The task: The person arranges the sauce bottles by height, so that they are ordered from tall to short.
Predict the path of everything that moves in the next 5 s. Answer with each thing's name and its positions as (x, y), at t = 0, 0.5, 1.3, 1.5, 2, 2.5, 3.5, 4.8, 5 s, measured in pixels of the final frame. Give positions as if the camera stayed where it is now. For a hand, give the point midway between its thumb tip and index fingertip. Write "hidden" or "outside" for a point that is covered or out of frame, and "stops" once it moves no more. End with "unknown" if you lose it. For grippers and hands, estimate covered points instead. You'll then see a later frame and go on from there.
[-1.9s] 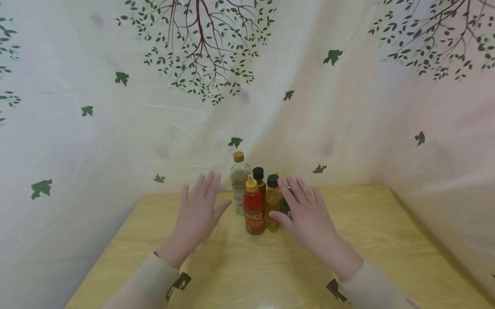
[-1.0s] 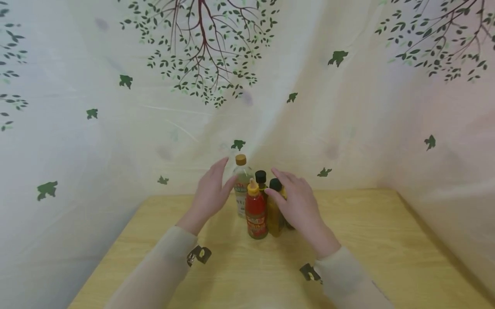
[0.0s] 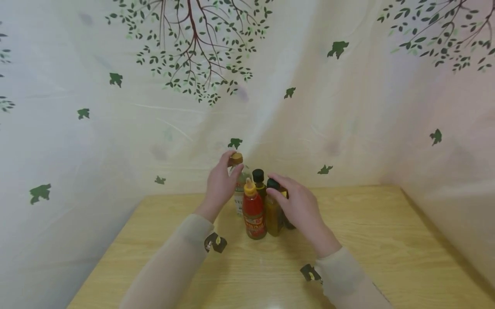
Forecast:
tall clear bottle with gold cap: (241, 185) (237, 185) (205, 192) (197, 194) (185, 196) (184, 198) (184, 199) (150, 205) (150, 205)
left hand: (240, 158) (234, 159) (198, 161) (189, 163) (176, 166) (175, 166) (174, 163) (242, 169) (248, 175)

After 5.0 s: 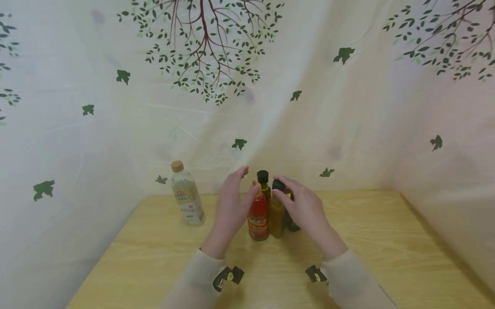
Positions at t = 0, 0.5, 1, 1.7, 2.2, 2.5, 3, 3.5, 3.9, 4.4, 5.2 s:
red sauce squeeze bottle: (258, 214) (258, 214) (258, 214) (247, 207) (220, 198) (215, 200) (212, 204) (214, 207) (216, 208) (216, 209) (222, 218)
left hand: (254, 176) (259, 182) (260, 187) (244, 179) (216, 170) (211, 172) (207, 173) (208, 175) (209, 176) (207, 175) (206, 170)

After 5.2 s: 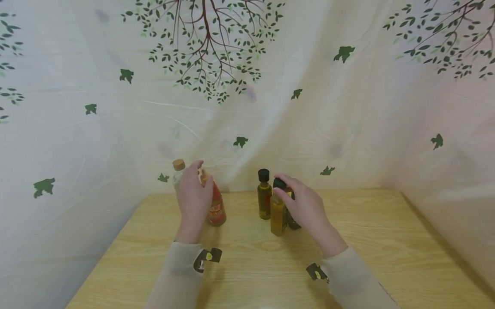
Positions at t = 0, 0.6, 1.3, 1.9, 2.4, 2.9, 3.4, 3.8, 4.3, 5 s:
square golden oil bottle: (278, 209) (278, 209) (278, 209) (278, 209) (278, 209) (278, 209) (278, 209) (279, 211) (279, 211) (267, 209)
left hand: (207, 168) (210, 166) (211, 166) (212, 165) (228, 166) (246, 167) (253, 169) (252, 168) (246, 168) (216, 169)
right hand: (275, 183) (275, 183) (275, 183) (275, 183) (275, 183) (276, 183) (276, 183) (277, 185) (274, 187) (262, 182)

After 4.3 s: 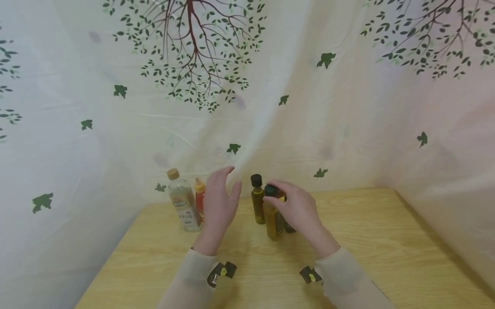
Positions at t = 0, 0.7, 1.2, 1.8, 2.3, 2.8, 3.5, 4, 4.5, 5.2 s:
square golden oil bottle: (272, 215) (260, 213) (243, 207) (230, 206) (227, 207) stops
left hand: (237, 174) (209, 176) (198, 175) (201, 179) (204, 182) stops
right hand: (265, 191) (253, 187) (237, 181) (222, 181) (220, 183) (218, 184) (234, 172) (251, 170) (256, 178) (255, 180)

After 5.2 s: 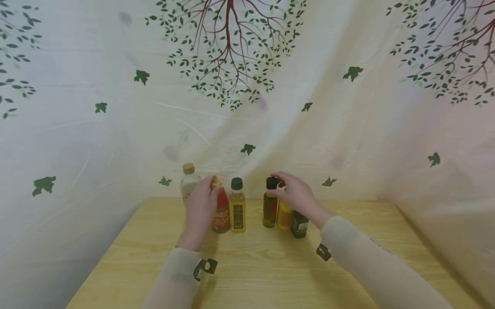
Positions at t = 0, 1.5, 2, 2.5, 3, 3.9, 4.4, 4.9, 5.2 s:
slim round dark oil bottle: (271, 204) (259, 206) (259, 206) (259, 206) (259, 205) (260, 206) (261, 206) (258, 205) (254, 204)
right hand: (269, 183) (259, 187) (259, 188) (259, 187) (258, 186) (259, 186) (259, 185) (255, 185) (252, 184)

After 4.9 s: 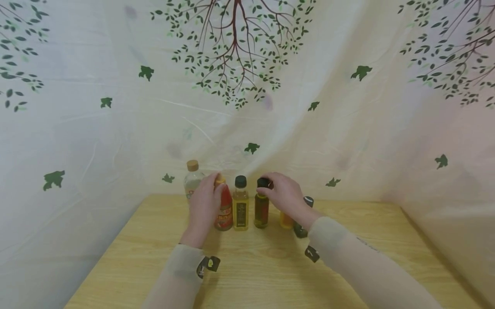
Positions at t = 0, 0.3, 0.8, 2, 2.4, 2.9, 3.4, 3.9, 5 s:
yellow squeeze bottle with orange cap: (286, 220) (286, 220) (286, 220) (286, 220) (286, 220) (286, 220) (286, 220) (286, 220) (281, 209)
right hand: (259, 185) (256, 184) (254, 185) (283, 179) (285, 186) (290, 189) (289, 190) (288, 189) (290, 193)

